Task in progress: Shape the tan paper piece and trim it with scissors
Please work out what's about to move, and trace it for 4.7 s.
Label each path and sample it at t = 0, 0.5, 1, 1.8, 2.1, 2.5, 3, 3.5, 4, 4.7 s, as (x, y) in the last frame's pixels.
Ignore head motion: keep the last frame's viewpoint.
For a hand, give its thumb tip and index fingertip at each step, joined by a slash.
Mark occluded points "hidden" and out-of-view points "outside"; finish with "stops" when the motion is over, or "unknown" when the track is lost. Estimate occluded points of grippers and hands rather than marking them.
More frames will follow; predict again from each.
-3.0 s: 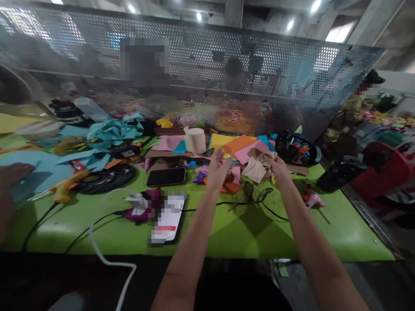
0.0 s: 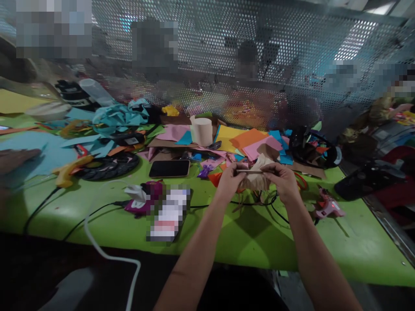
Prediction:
tan paper piece: (256, 177) (258, 175) (258, 173) (261, 166) (261, 166) (264, 166) (268, 167) (270, 167) (275, 168) (274, 167)
small brown paper cone: hidden hidden hidden hidden hidden hidden hidden (242, 164) (247, 172) (244, 169)
left hand: (247, 173)/(247, 169) (246, 171)/(245, 169) (246, 173)/(248, 168) (247, 174)/(247, 169) (248, 171)/(246, 167) (250, 171)/(246, 164) (231, 178)/(230, 167) (238, 171)/(240, 167) (254, 181)/(251, 171) (251, 172)/(252, 174)
right hand: (263, 174)/(262, 170) (265, 174)/(261, 171) (264, 173)/(263, 169) (263, 174)/(262, 169) (263, 175)/(263, 169) (255, 173)/(256, 168) (267, 166)/(269, 164) (271, 166)/(272, 163) (279, 166)/(280, 163) (281, 164)/(283, 161)

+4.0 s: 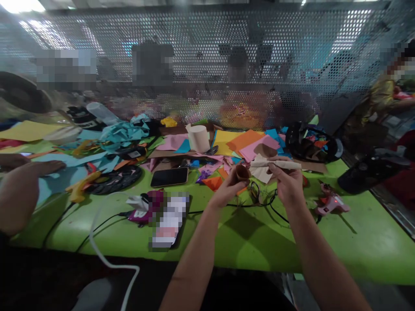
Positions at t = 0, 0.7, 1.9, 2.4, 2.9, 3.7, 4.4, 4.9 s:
yellow-handled scissors: hidden hidden hidden (289, 178) (297, 170) (265, 180) stops
left hand: (249, 182)/(246, 172) (243, 174)/(247, 175) (233, 165)/(244, 175) (232, 167)/(245, 175) (231, 167)/(238, 175) (231, 165)/(237, 172) (234, 166)/(241, 168) (234, 167)/(240, 170)

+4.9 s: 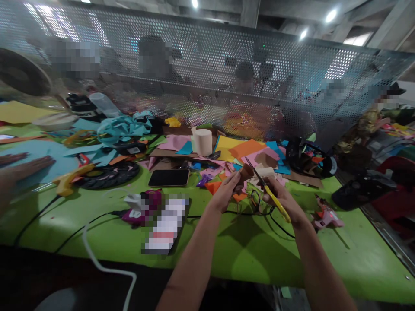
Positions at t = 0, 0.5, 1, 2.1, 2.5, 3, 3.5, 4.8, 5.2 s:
small brown paper cone: (245, 175) (245, 175) (259, 187) (251, 177) (251, 181) stops
yellow-handled scissors: (268, 191) (269, 189) (278, 181) (277, 187) (272, 195) stops
left hand: (242, 174)/(245, 177) (241, 174)/(245, 178) (253, 183)/(252, 196) (253, 184)/(253, 175) (252, 185)/(253, 187) (248, 183)/(252, 184) (247, 184)/(252, 184) (245, 182)/(248, 185) unknown
right hand: (261, 196)/(257, 185) (260, 194)/(260, 185) (266, 187)/(271, 176) (268, 193)/(267, 181) (264, 200)/(262, 191) (265, 203)/(262, 194) (264, 205)/(262, 193) stops

